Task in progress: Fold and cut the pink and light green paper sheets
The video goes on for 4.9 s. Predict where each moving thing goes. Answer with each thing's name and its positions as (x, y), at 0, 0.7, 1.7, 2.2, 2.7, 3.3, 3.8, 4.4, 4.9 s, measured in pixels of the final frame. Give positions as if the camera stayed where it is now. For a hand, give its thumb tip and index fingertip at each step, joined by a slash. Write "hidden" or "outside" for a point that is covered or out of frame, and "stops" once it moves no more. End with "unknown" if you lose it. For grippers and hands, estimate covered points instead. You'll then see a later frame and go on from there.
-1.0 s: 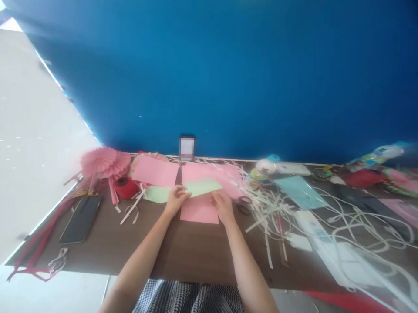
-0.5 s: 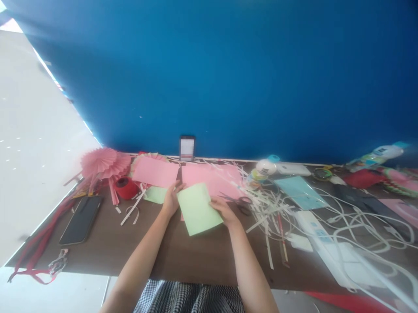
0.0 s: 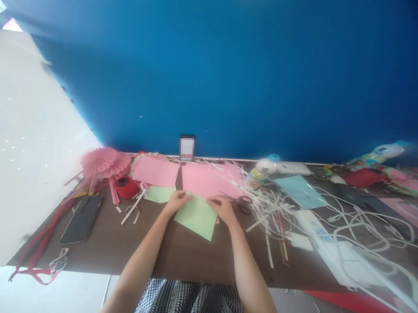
light green paper sheet: (197, 217) (195, 209) stops
right hand: (209, 199)/(208, 200) (214, 195)/(213, 194) (214, 194)/(212, 195) (216, 193)/(212, 194) (214, 195)/(212, 195) (212, 198)/(211, 194) stops

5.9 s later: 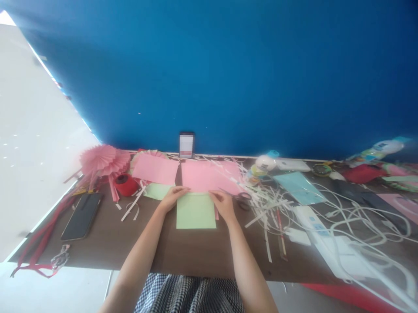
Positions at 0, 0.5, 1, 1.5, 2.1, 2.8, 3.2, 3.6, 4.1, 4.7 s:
light green paper sheet: (196, 211) (199, 220) (195, 224) (195, 225) (195, 224) (196, 226) (197, 228) (195, 227) (200, 207) (196, 208)
small pink paper sheet: (217, 214) (217, 214) (217, 214) (217, 214) (217, 214) (217, 214) (217, 214) (217, 214) (177, 208) hidden
left hand: (187, 191)/(190, 191) (194, 198)/(198, 200) (194, 198)/(196, 201) (195, 199)/(198, 200) (196, 197)/(198, 201) (198, 201)/(200, 203) (198, 203)/(199, 205) (197, 204)/(199, 206) (189, 193)/(190, 195) (189, 189)/(191, 190)
right hand: (211, 194)/(209, 192) (206, 196)/(203, 194) (201, 198)/(199, 197) (201, 198)/(199, 198) (203, 196)/(200, 196) (203, 197)/(201, 200) (203, 203)/(200, 203) (215, 198)/(212, 197) (217, 190)/(215, 190) (214, 191)/(212, 192)

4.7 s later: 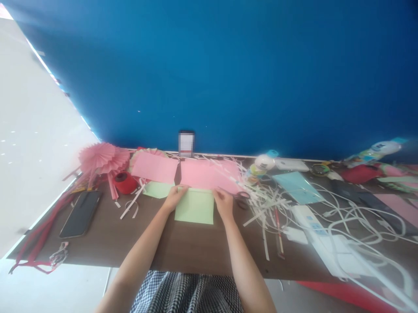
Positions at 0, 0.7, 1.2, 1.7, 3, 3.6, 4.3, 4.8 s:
left hand: (188, 187)/(190, 188) (192, 192)/(193, 191) (184, 187)/(185, 187) (179, 181)/(186, 183) (181, 187)/(183, 184) (181, 185)/(184, 182) (183, 188)/(184, 182) (182, 186)/(184, 185)
right hand: (213, 190)/(211, 191) (205, 197)/(202, 198) (218, 196)/(216, 197) (207, 194)/(207, 190) (212, 193)/(211, 189) (212, 193)/(211, 187) (212, 194)/(210, 189) (212, 192)/(210, 192)

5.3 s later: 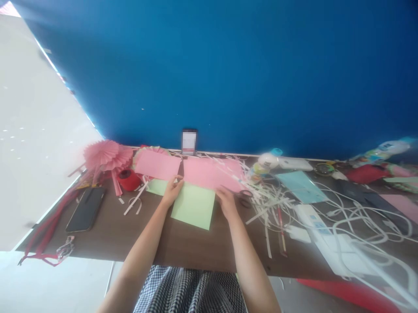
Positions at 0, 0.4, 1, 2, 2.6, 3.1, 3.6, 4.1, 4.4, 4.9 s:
light green paper sheet: (195, 206) (195, 205) (197, 206) (196, 204) (199, 205) (196, 207) (194, 207) (196, 209) (198, 212) (202, 220)
left hand: (183, 181)/(183, 180) (182, 180)/(183, 178) (182, 180)/(187, 178) (183, 182)/(186, 184) (184, 183)/(186, 188) unknown
right hand: (215, 189)/(212, 190) (216, 188)/(214, 189) (217, 187)/(215, 186) (217, 188)/(215, 193) (219, 188)/(219, 194) (214, 190)/(213, 190) (212, 191)/(212, 192) (210, 193)/(209, 193) (210, 193)/(209, 192) (203, 198)/(199, 199)

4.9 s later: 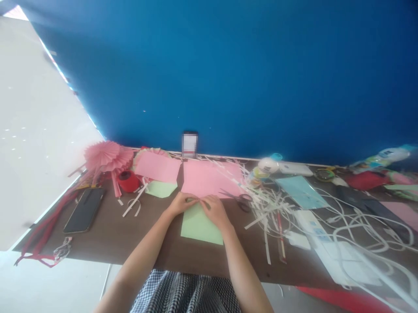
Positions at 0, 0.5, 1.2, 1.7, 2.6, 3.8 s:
light green paper sheet: (201, 223) (195, 216) (202, 215) (200, 216) (200, 210) (202, 221)
left hand: (198, 201)/(200, 200) (191, 194)/(192, 195) (188, 196)/(190, 196) (192, 196)/(194, 195) (194, 194)/(196, 193) (199, 198)/(203, 196)
right hand: (202, 201)/(198, 202) (213, 199)/(209, 201) (212, 195)/(209, 195) (210, 196)/(208, 196) (211, 195)/(209, 189) (204, 199)/(200, 195)

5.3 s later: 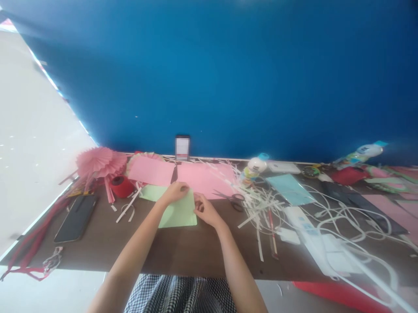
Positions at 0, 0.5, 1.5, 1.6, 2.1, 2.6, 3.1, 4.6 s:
left hand: (188, 189)/(190, 192) (184, 189)/(187, 191) (185, 189)/(188, 191) (185, 189)/(188, 191) (185, 188)/(186, 193) (185, 186)/(190, 185) (186, 193)/(191, 192) (188, 192)/(192, 184)
right hand: (197, 211)/(194, 195) (196, 211)/(191, 199) (190, 189)/(190, 191) (190, 189)/(190, 191) (190, 189)/(190, 191) (192, 188)/(192, 189) (194, 189)/(192, 188) (196, 189)/(193, 183)

